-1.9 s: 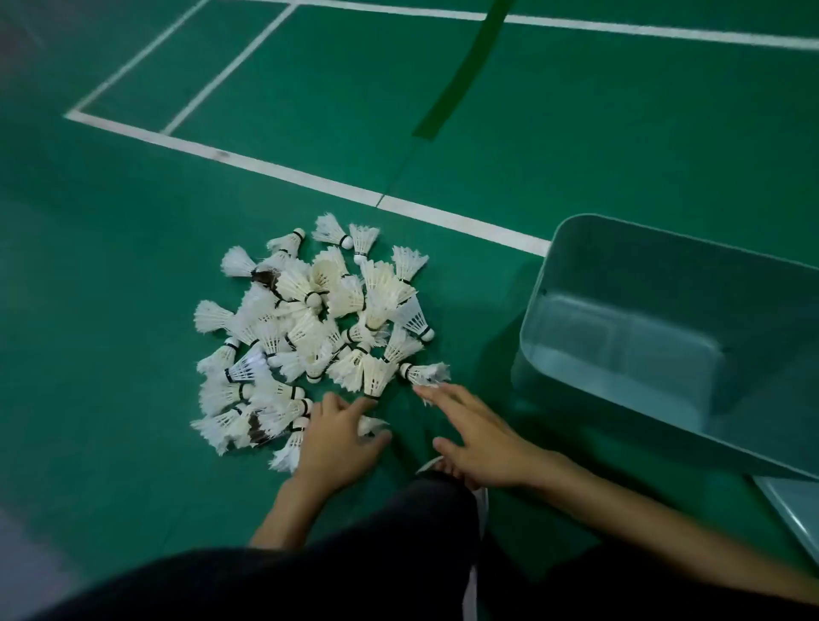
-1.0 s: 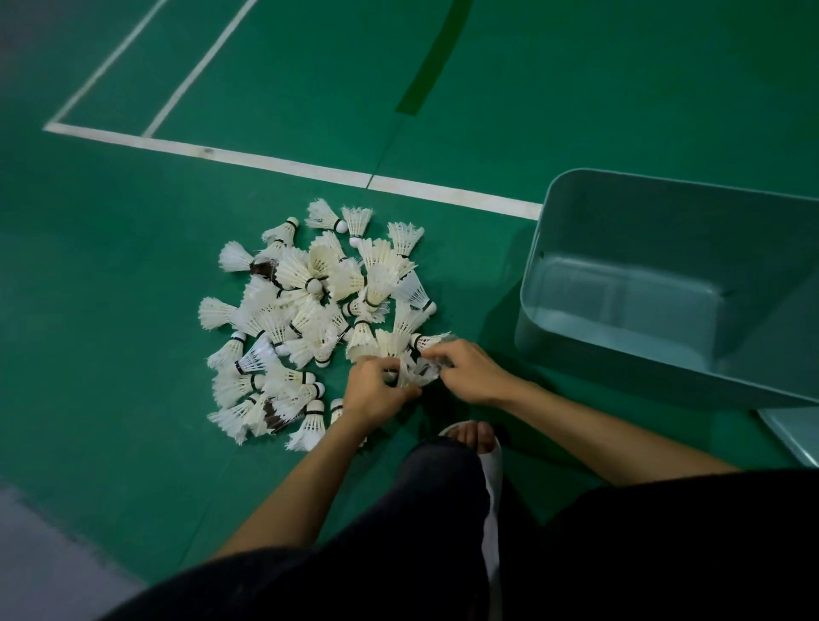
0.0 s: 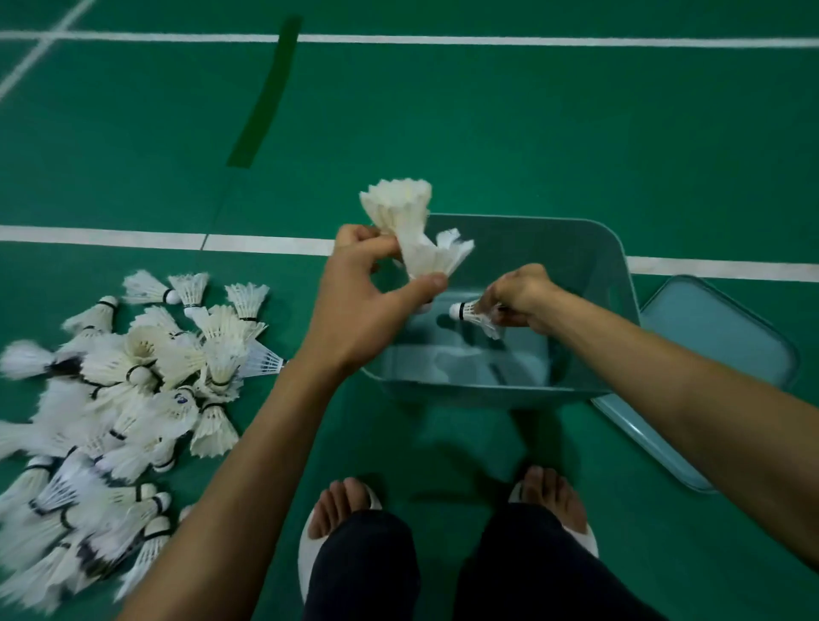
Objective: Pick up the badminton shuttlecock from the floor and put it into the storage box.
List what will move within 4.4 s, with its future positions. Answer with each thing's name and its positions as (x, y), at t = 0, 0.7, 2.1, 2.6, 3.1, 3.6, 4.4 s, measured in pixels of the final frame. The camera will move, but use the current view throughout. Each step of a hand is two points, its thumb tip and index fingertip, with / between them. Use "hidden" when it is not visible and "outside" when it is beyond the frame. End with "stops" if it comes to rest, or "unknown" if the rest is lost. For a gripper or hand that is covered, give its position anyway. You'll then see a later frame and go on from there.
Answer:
white feather shuttlecock: (476, 315) (414, 296) (403, 302) stops
bunch of white shuttlecocks: (412, 230) (438, 346) (437, 333) (492, 296) (445, 294) (439, 301) (439, 301)
bunch of white shuttlecocks: hidden hidden hidden hidden hidden (121, 425) (172, 391)
left hand: (440, 286)/(431, 269) (438, 371)/(425, 358) (426, 342)/(423, 342) (429, 324)/(411, 296) (426, 313)/(424, 301) (265, 305)/(273, 305) (206, 423)/(170, 380)
right hand: (480, 315)/(487, 305) (427, 264)/(426, 283) (453, 282)/(468, 293) (507, 295)/(511, 298) (458, 298)/(462, 299) (318, 276)/(322, 296) (220, 428)/(215, 403)

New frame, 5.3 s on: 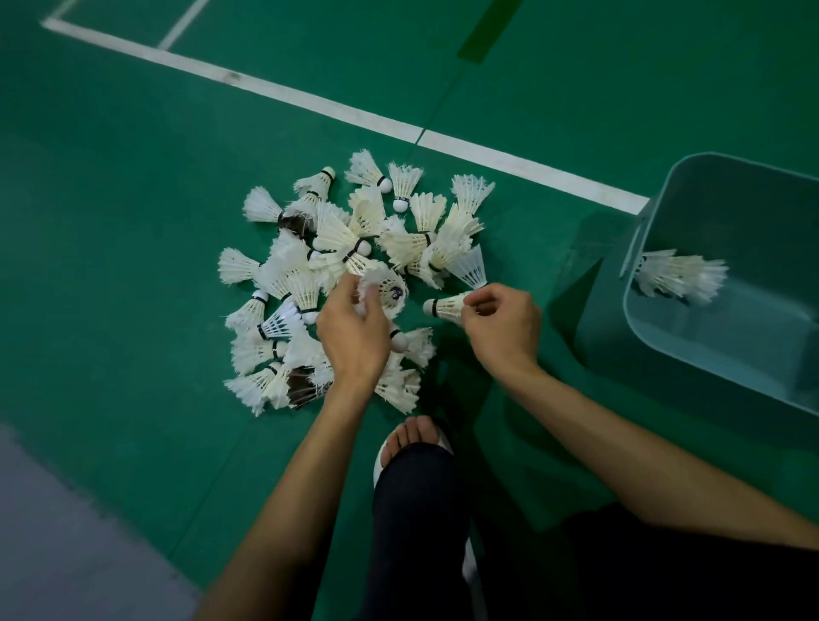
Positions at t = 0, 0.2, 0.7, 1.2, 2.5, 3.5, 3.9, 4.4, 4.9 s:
white feather shuttlecock: (450, 307) (456, 286) outside (731, 286) (715, 290) stops
bunch of white shuttlecocks: (381, 294) (406, 282) outside (731, 311) (703, 344) (778, 353) (805, 312) (786, 308) (785, 314)
left hand: (366, 282)/(370, 285) (391, 270)/(397, 288) (757, 147)/(721, 186) (688, 294)/(689, 302) (707, 336)/(698, 323) (793, 343)/(778, 282) (701, 341)/(695, 274) (704, 321)/(702, 278) (632, 291)/(660, 275)
right hand: (464, 308)/(464, 303) (468, 282)/(468, 279) outside (753, 285)/(765, 285) (772, 290)/(775, 295) (812, 358)/(817, 364) outside outside (685, 273)/(668, 284)

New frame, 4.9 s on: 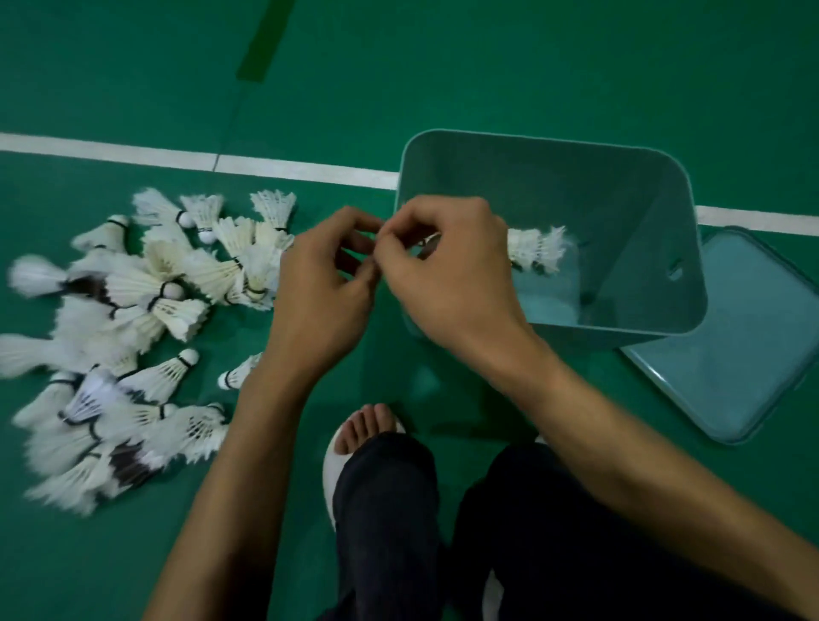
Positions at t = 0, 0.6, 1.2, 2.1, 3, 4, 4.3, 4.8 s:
frayed white shuttlecock: (241, 374) (241, 374) (244, 375) (411, 125) (572, 242) stops
bunch of white shuttlecocks: (196, 430) (188, 450) (198, 427) (373, 160) (483, 281) (497, 277) (501, 292) (491, 206)
left hand: (372, 266)/(390, 244) (233, 457)/(177, 427) (220, 447)/(204, 437) (352, 143)/(350, 153) (463, 256)/(463, 257) (481, 256)/(492, 263) (493, 281)/(505, 282) (449, 198)/(454, 192)
right hand: (385, 239)/(378, 252) (291, 390)/(255, 378) (274, 405)/(237, 384) (437, 139)/(415, 147) (610, 224)/(601, 226) (568, 225)/(552, 225) (520, 292)/(517, 281) (478, 294)/(483, 289)

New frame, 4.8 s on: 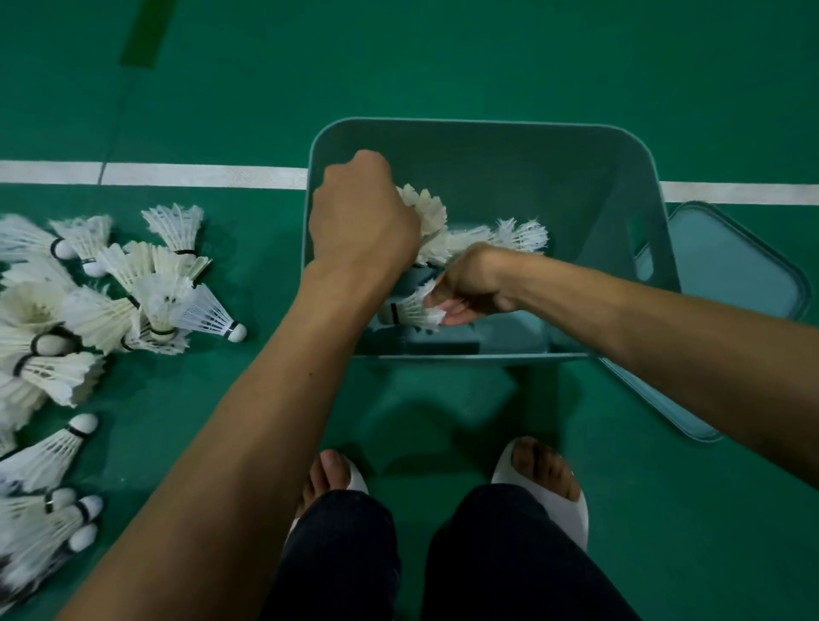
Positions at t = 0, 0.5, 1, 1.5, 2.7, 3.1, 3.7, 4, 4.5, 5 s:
bunch of white shuttlecocks: (422, 215) (428, 243) (465, 281) (418, 283) (417, 291) (398, 289) stops
white feather shuttlecock: hidden hidden hidden hidden hidden hidden (145, 318) (169, 331) (169, 358) (123, 347)
bunch of white shuttlecocks: hidden hidden hidden hidden hidden hidden (120, 319) (132, 302) (128, 350) (120, 372)
bluish-white plastic shuttlecock: (209, 314) (209, 314) (209, 314) (209, 314) (209, 314) (216, 335) (229, 369) (236, 387) (251, 471) (251, 471)
white feather shuttlecock: (175, 228) (175, 228) (175, 228) (175, 228) (175, 228) (175, 228) (175, 228) (249, 215) (290, 258) (290, 258)
cream feather shuttlecock: hidden hidden hidden hidden (178, 268) (178, 268) (178, 268) (222, 258) (239, 264) (239, 264)
left hand: (374, 206)/(381, 195) (379, 226)/(383, 214) (391, 272)/(400, 283) (396, 302)/(396, 302) (391, 275)/(391, 265) (215, 260)/(216, 257) (138, 370)/(48, 292) (165, 361)/(118, 274) (188, 372)/(106, 318) (151, 372)/(86, 361)
right hand: (428, 308)/(433, 303) (454, 256)/(448, 262) (468, 260)/(475, 266) (433, 281)/(423, 283) (495, 269)/(486, 266) (210, 187)/(224, 166) (211, 351)/(180, 308) (206, 346)/(189, 301) (209, 358)/(186, 325) (180, 340)/(170, 335)

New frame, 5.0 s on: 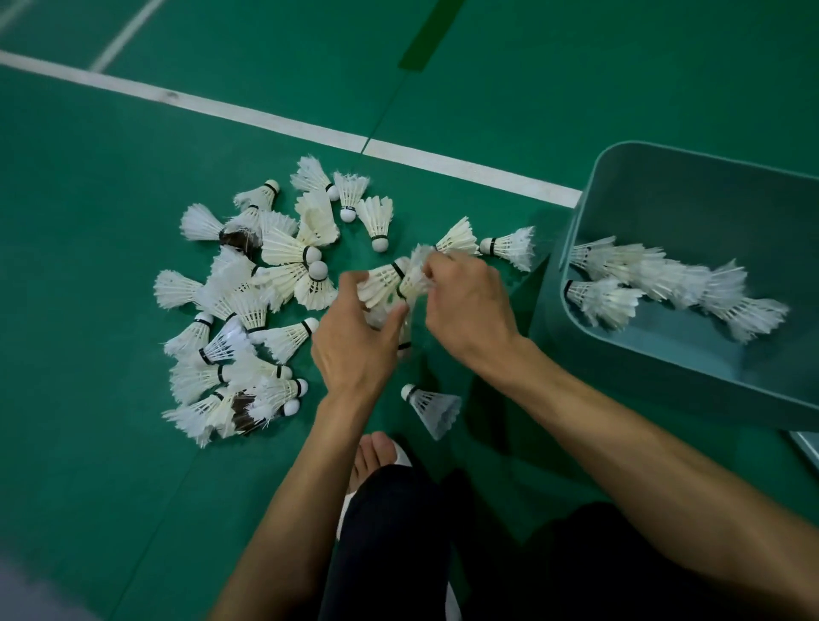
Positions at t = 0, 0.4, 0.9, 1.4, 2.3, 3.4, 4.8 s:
white feather shuttlecock: (416, 273) (635, 149) (707, 321) (672, 326) (673, 308) stops
bunch of white shuttlecocks: (384, 292) (510, 174) (747, 254) (695, 296) (695, 222) (636, 337) (708, 329)
left hand: (404, 300)/(365, 276) (526, 187)/(466, 143) (744, 218)/(682, 208) (659, 262)/(657, 276) (643, 203)/(653, 211) (618, 295)/(625, 305) (704, 299)/(622, 278)
right hand: (435, 283)/(428, 276) (649, 168)/(637, 160) (727, 330)/(741, 315) (663, 317)/(674, 322) (622, 262)/(635, 258) (691, 309)/(694, 296) (721, 321)/(732, 319)

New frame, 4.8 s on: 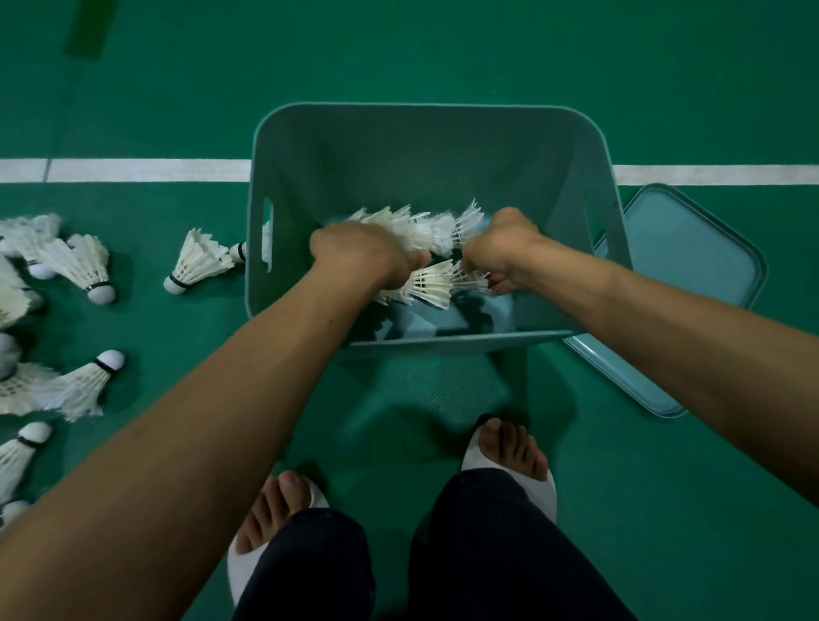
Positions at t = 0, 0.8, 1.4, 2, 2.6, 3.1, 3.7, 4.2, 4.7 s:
bunch of white shuttlecocks: (442, 282) (442, 271) (442, 283) (453, 275) (426, 276) (437, 275) (437, 275) (437, 275) (421, 268)
left hand: (437, 250)/(375, 248) (394, 276)/(371, 263) (388, 266)/(372, 254) (385, 262)/(374, 256) (415, 254)/(393, 246) (341, 264)/(348, 269) (356, 283)/(395, 292) (342, 268)/(388, 276) (346, 283)/(364, 278)
right hand: (468, 261)/(476, 257) (478, 265)/(475, 262) (450, 276)/(462, 274) (459, 273)/(470, 258) (429, 267)/(427, 267) (462, 249)/(473, 268) (496, 214)/(501, 203) (469, 254)/(495, 260) (450, 265)/(444, 260)

